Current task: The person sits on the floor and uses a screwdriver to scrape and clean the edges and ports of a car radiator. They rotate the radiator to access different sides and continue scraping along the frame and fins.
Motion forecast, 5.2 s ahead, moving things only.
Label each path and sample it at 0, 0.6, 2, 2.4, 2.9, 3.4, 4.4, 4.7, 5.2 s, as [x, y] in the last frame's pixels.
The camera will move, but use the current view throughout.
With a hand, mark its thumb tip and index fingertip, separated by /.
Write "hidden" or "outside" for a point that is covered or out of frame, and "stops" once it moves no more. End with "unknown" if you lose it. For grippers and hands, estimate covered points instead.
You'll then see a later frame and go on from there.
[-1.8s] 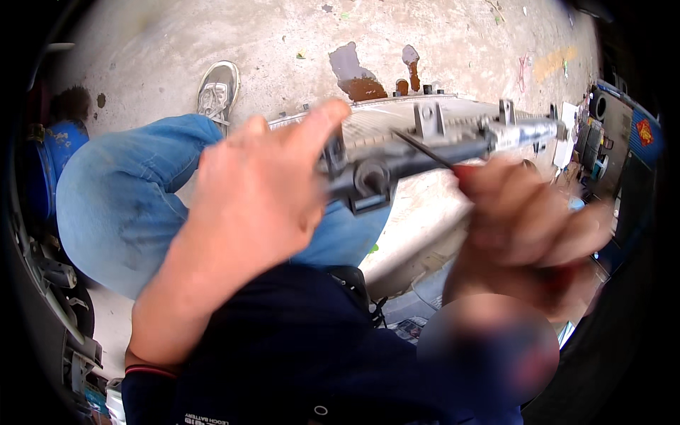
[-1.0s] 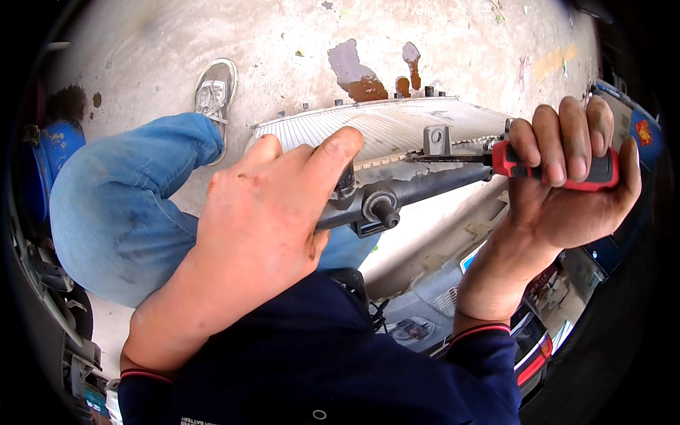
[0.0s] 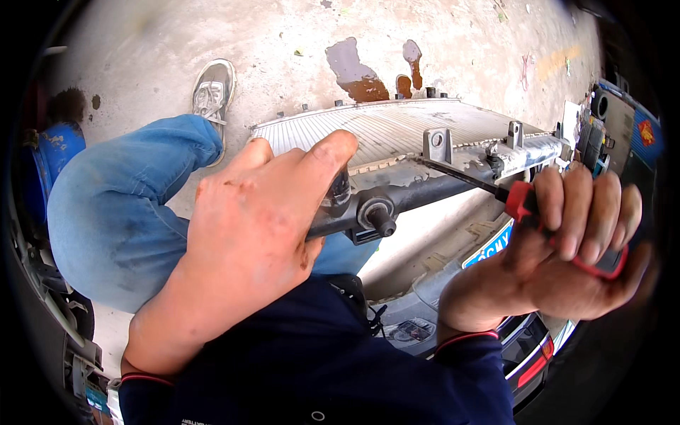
car radiator: [398, 159] [399, 165] [398, 168] [398, 167] [389, 166] [401, 167] [392, 163] [415, 157] [405, 156]
red and black screwdriver: [521, 202] [467, 241] [495, 209] [450, 252] [469, 199] [478, 216] [462, 199] [382, 243] [485, 216]
left hand: [300, 223]/[346, 147] [304, 224]/[346, 150] [305, 224]/[352, 151] [306, 228]/[352, 155] [306, 224]/[351, 152] [305, 219]/[346, 145] [304, 225]/[349, 149] [299, 211]/[345, 124] [273, 220]/[279, 125]
right hand: [644, 258]/[616, 249] [572, 358]/[540, 326] [642, 237]/[606, 240] [574, 354]/[535, 334] [640, 212]/[596, 219] [612, 264]/[577, 267] [631, 193]/[588, 209] [448, 388]/[426, 351] [615, 255]/[587, 259]

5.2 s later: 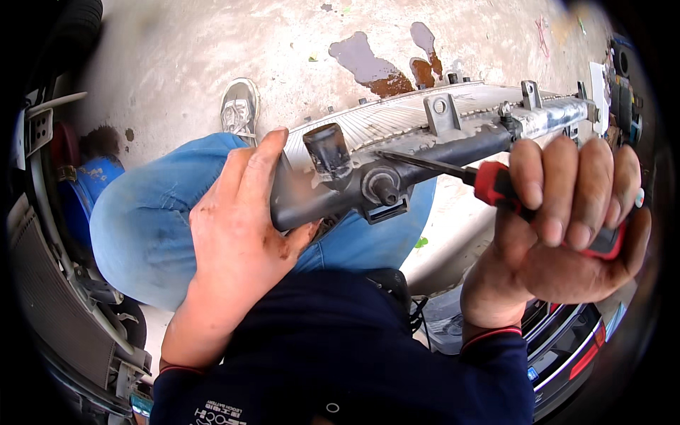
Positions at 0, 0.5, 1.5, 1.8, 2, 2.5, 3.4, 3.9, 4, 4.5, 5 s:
car radiator: [414, 138] [390, 140] [389, 184] [381, 185] [373, 182] [403, 188] [394, 192] [371, 197] [363, 195] [344, 187] [349, 183]
red and black screwdriver: [493, 184] [453, 152] [472, 211] [463, 201] [466, 197] [447, 250] [465, 232] [475, 194] [471, 193] [501, 210] [497, 190]
left hand: [298, 217]/[284, 128] [304, 218]/[293, 148] [299, 235]/[286, 156] [297, 243]/[274, 171] [293, 244]/[268, 169] [293, 242]/[281, 171] [295, 248]/[275, 178] [314, 234]/[310, 169] [314, 237]/[313, 170] [316, 237]/[316, 169] [318, 228]/[316, 167]
right hand: [650, 212]/[619, 221] [631, 173]/[586, 188] [592, 203]/[561, 211] [567, 187]/[547, 199] [558, 183]/[539, 193] [523, 315]/[505, 304] [561, 236]/[538, 239] [573, 170]/[555, 185] [564, 166]/[548, 181] [568, 193]/[554, 201] [519, 219]/[483, 170]

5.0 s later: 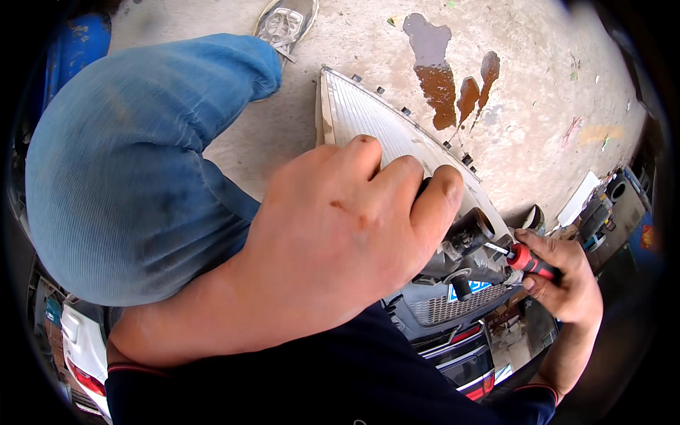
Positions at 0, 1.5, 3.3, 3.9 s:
car radiator: [457, 212] [468, 210] [484, 198] [471, 216]
red and black screwdriver: [520, 258] [549, 266] hidden hidden
left hand: [377, 229]/[437, 178] [393, 220]/[453, 154] [394, 182]/[460, 98] [369, 194]/[425, 123]
right hand: [523, 287]/[518, 238] [569, 302]/[588, 249] [296, 115]/[298, 101] [329, 186]/[330, 161]

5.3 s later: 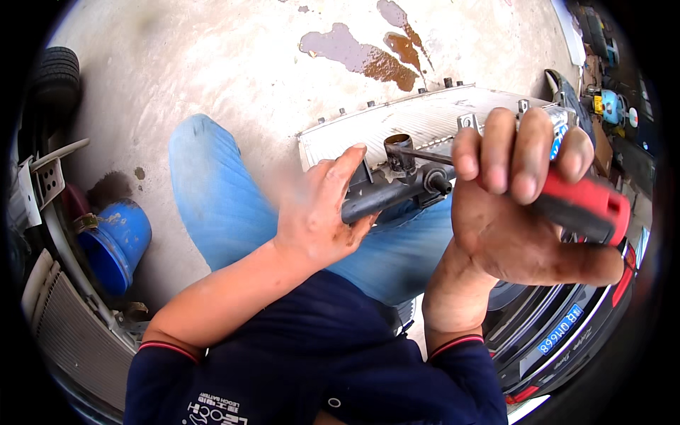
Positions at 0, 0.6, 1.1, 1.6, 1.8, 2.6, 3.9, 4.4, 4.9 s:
car radiator: [414, 143] [401, 148] [406, 141] [423, 138] [411, 135] [422, 135] [429, 148] [421, 147] [419, 156]
red and black screwdriver: [521, 181] [465, 194] [458, 220] [461, 191] [445, 178] [462, 188] [592, 233] [552, 306] [486, 340]
left hand: [369, 210]/[360, 147] [374, 212]/[360, 156] [371, 207]/[361, 152] [370, 204]/[340, 146] [367, 212]/[325, 156] [349, 212]/[322, 179] [441, 246]/[486, 204] [425, 246]/[466, 224] [388, 261]/[453, 229]
right hand: [611, 287]/[584, 164] [607, 234]/[511, 172] [588, 262]/[493, 244] [600, 262]/[533, 261] [616, 170]/[544, 208] [592, 196]/[544, 227] [632, 285]/[621, 279] [583, 375]/[582, 351] [458, 405]/[489, 372]

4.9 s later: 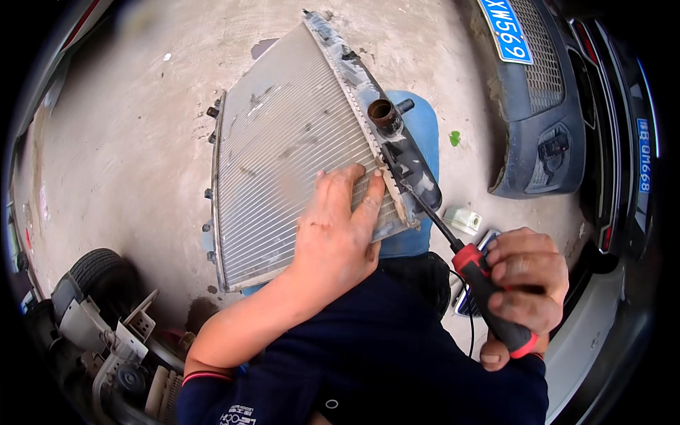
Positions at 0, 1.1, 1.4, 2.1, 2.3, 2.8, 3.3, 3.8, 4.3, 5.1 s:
car radiator: [303, 154] [302, 164] [302, 163] [303, 163] [300, 162] [304, 170] [302, 168] [295, 161] [298, 160] [307, 155]
red and black screwdriver: [470, 262] [472, 229] [462, 238] [457, 238] [455, 233] [449, 243] [451, 234] [447, 221] [472, 233] [495, 184]
left hand: [362, 237]/[378, 177] [380, 223]/[385, 169] [385, 225]/[378, 162] [381, 229]/[379, 164] [381, 223]/[377, 160] [391, 222]/[380, 163] [388, 219]/[381, 161] [386, 216]/[375, 155] [379, 219]/[375, 158] [357, 234]/[349, 166]
right hand: [474, 355]/[497, 300] [513, 282]/[488, 239] [485, 285]/[468, 243] [461, 273]/[464, 236] [470, 279]/[464, 242] [478, 290]/[462, 252] [458, 269]/[467, 234] [461, 267]/[461, 228] [502, 278]/[480, 234] [541, 208]/[514, 167]

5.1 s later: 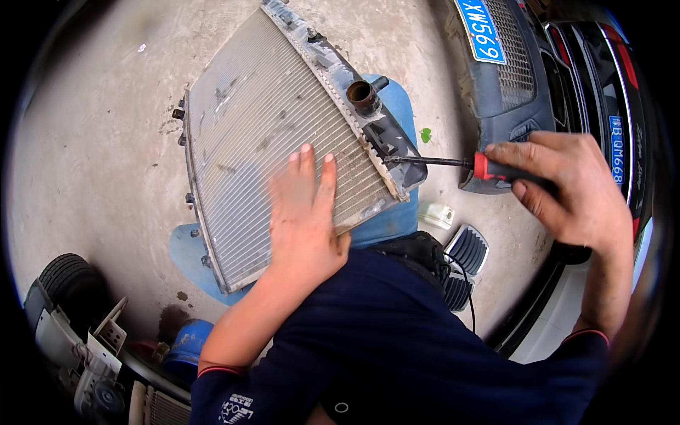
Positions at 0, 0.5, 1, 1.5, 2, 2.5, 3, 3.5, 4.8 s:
car radiator: [287, 143] [282, 142] [292, 142] [300, 145] [301, 142] [307, 145] [296, 137] [290, 145] [230, 77]
red and black screwdriver: [482, 166] [472, 133] [481, 162] [474, 142] [479, 165] [476, 149] [474, 143] [460, 154] [299, 42]
left hand: [337, 226]/[331, 153] [319, 238]/[331, 173] [309, 243]/[335, 175] [308, 247]/[338, 179] [308, 244]/[340, 176] [307, 242]/[340, 178] [298, 233]/[329, 168] [294, 240]/[323, 176] [286, 175]/[264, 133]
right hand: [526, 187]/[501, 149] [487, 149]/[477, 127] [503, 175]/[495, 139] [502, 161]/[487, 121] [490, 179]/[483, 153] [498, 164]/[485, 127] [492, 156]/[483, 126] [472, 164]/[463, 143] [273, 91]/[279, 73]

